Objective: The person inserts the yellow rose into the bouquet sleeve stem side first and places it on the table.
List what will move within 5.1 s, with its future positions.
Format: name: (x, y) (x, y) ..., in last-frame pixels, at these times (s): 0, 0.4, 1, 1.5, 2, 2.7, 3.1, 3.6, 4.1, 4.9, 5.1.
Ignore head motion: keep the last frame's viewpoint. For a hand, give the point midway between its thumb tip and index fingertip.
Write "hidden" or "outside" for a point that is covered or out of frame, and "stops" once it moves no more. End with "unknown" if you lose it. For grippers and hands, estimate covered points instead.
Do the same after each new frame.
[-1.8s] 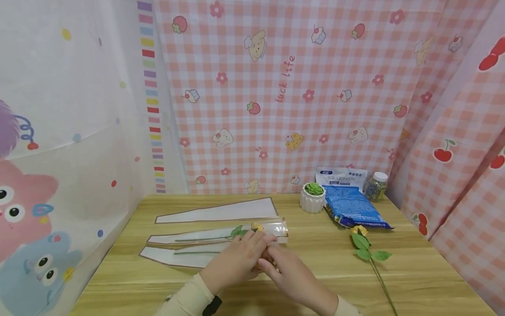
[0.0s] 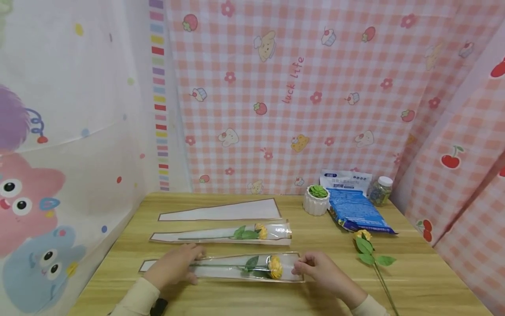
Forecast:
right hand: (293, 263) (295, 245) (283, 206) (271, 208) (268, 211) (271, 212) (277, 205) (276, 206) (276, 203) stops

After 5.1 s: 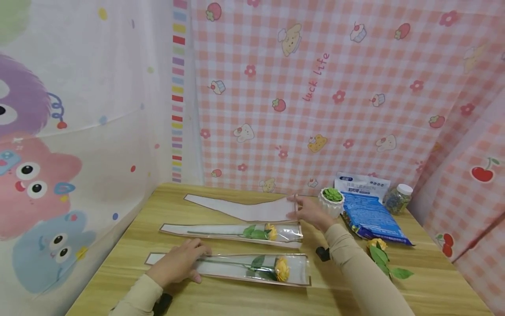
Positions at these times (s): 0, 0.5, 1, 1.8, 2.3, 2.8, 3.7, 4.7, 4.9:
clear and white bouquet sleeve: (247, 212) (253, 200) (259, 199) (257, 215) (250, 220) (245, 244) (231, 250) (234, 251) (237, 253)
left hand: (208, 263) (209, 264) (220, 241) (240, 215) (227, 217) (233, 234) (273, 242) (278, 247) (292, 258)
right hand: (284, 204) (287, 195) (282, 196) (288, 206) (300, 210) (292, 231) (288, 243) (286, 237) (285, 237)

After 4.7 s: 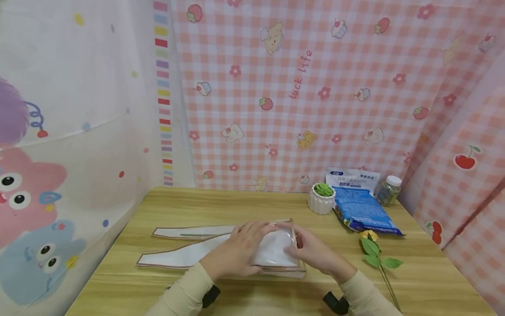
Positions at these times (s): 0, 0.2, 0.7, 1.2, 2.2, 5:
clear and white bouquet sleeve: (223, 250) (225, 252) (223, 250) (221, 256) (215, 253) (209, 256)
left hand: (270, 245) (282, 255) (280, 259) (275, 252) (267, 246) (261, 247)
right hand: (277, 234) (276, 235) (272, 240) (279, 238) (305, 224) unknown

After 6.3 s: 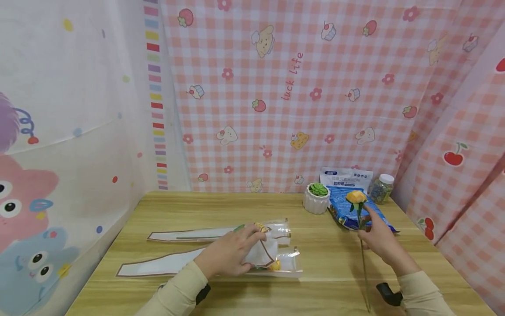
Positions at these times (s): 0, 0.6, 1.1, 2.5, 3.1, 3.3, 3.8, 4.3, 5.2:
yellow rose with stem: (361, 241) (358, 227) (356, 223) (353, 211) (351, 211) (346, 215) (337, 217) (328, 218) (314, 225)
right hand: (356, 215) (359, 206) (361, 200) (372, 195) (372, 196) (366, 198) (355, 201) (345, 201) (342, 204)

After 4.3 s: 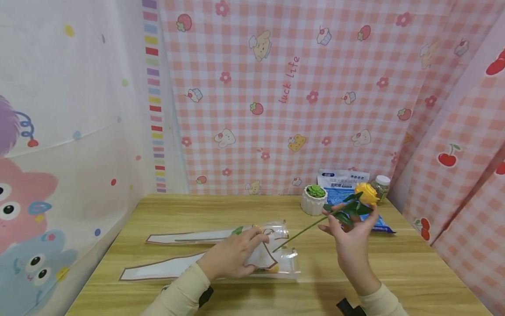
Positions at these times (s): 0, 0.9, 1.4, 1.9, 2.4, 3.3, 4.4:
yellow rose with stem: (325, 219) (311, 225) (307, 227) (302, 229) (297, 229) (290, 235) (281, 239)
right hand: (342, 202) (339, 205) (339, 207) (346, 207) (335, 206) (329, 217) (321, 223)

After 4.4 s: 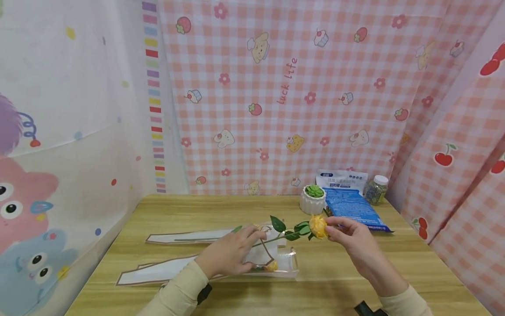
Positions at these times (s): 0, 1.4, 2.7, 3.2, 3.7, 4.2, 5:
yellow rose with stem: (279, 238) (269, 239) (263, 243) (261, 245) (261, 246) (258, 246) (254, 248)
right hand: (319, 221) (307, 225) (303, 226) (302, 228) (299, 231) (295, 230) (285, 233)

